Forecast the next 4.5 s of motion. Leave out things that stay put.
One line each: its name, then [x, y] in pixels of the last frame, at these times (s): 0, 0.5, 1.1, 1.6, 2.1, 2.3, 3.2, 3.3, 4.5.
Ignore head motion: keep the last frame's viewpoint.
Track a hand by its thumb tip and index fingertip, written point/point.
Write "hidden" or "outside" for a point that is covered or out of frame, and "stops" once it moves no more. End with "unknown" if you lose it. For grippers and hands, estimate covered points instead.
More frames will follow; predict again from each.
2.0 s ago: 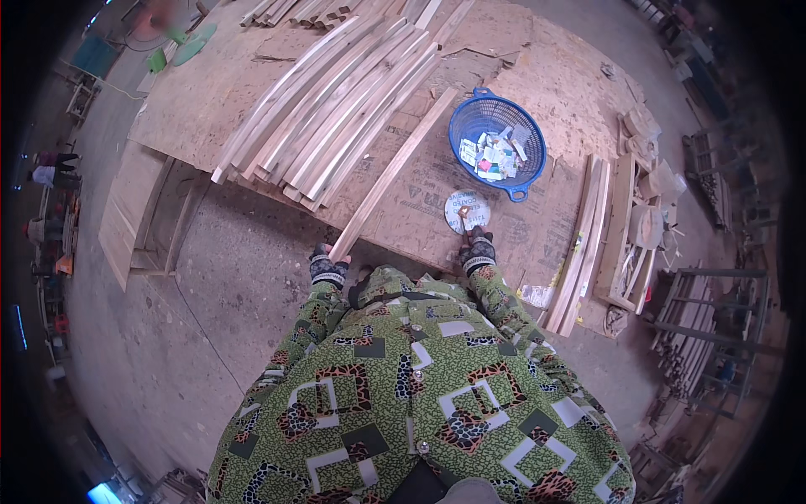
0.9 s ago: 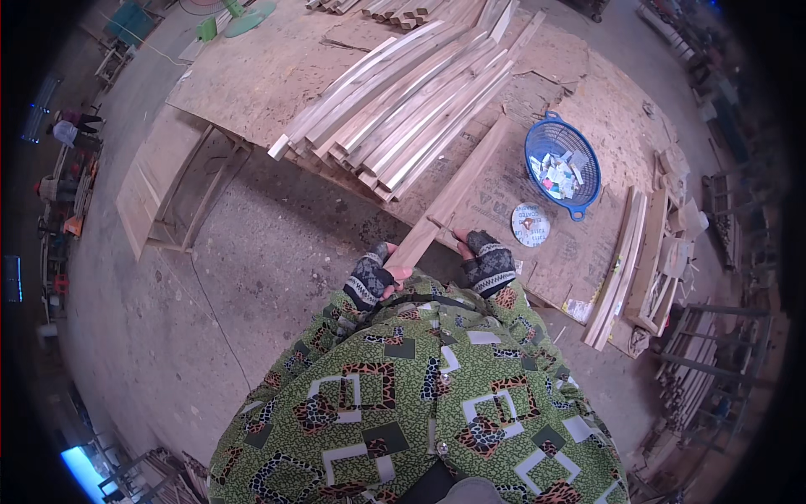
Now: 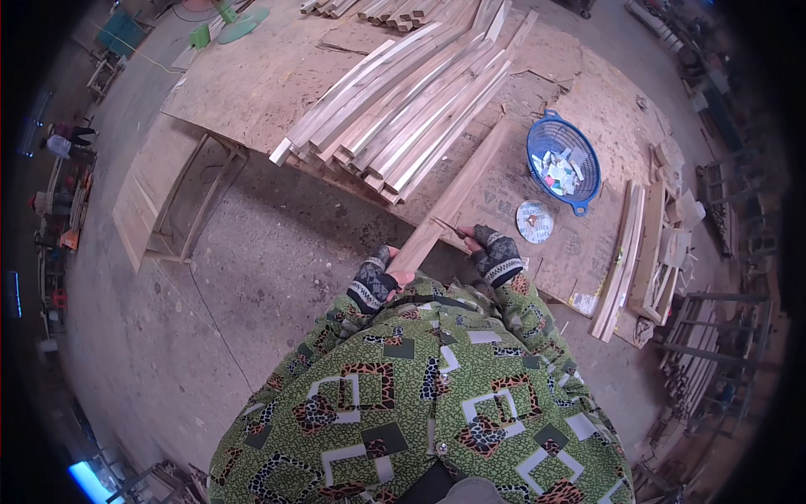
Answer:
long wooden slat: [458, 190] [456, 190] [455, 191] [455, 193] [450, 188] [457, 189] [503, 173] [502, 172] [494, 181]
wooden-handled putty knife: [460, 233] [456, 235] [452, 239] [456, 233] [454, 230] [456, 243] [555, 251] stops
left hand: [412, 275]/[403, 259] [409, 273]/[401, 257] [408, 272]/[401, 255] [405, 275]/[395, 252] [403, 270]/[396, 252] [404, 271]/[397, 255] [459, 247]/[459, 239] [462, 247]/[461, 238] [454, 254]/[448, 241]
right hand: [470, 241]/[464, 230] [465, 245]/[460, 232] [460, 249]/[457, 235] [468, 240]/[462, 229] [468, 238]/[464, 230] [469, 244]/[462, 240] [569, 205]/[567, 199] [565, 189]/[563, 184] [546, 160]/[544, 155]

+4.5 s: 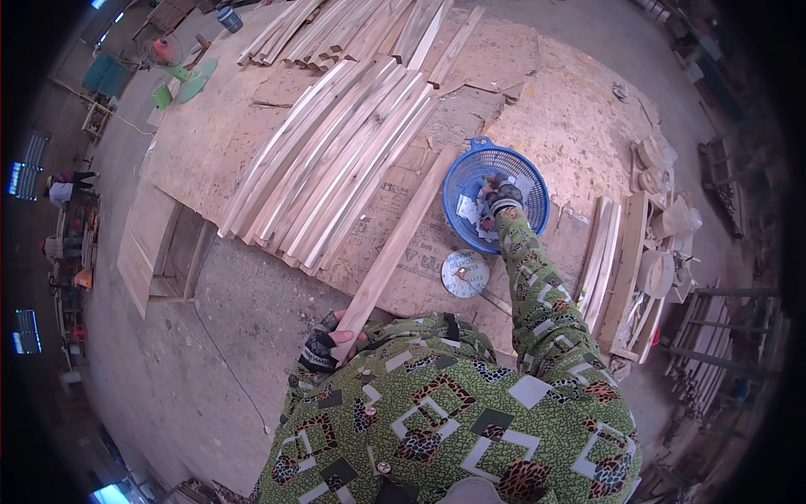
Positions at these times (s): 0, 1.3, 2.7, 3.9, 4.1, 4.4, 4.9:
small blue-white card scrap: hidden hidden hidden [470, 219] [419, 267] [377, 300] [374, 292]
left hand: [348, 335]/[354, 315] [347, 334]/[354, 315] [348, 333]/[354, 312] [354, 333]/[357, 315] [357, 329]/[359, 312] [360, 328]/[359, 309] [372, 307]/[369, 290]
right hand: [486, 192]/[486, 185] [477, 203]/[480, 199] [486, 202]/[491, 200] [472, 217]/[474, 208] [422, 268]/[421, 261] [388, 299]/[384, 293] [384, 290]/[383, 282]

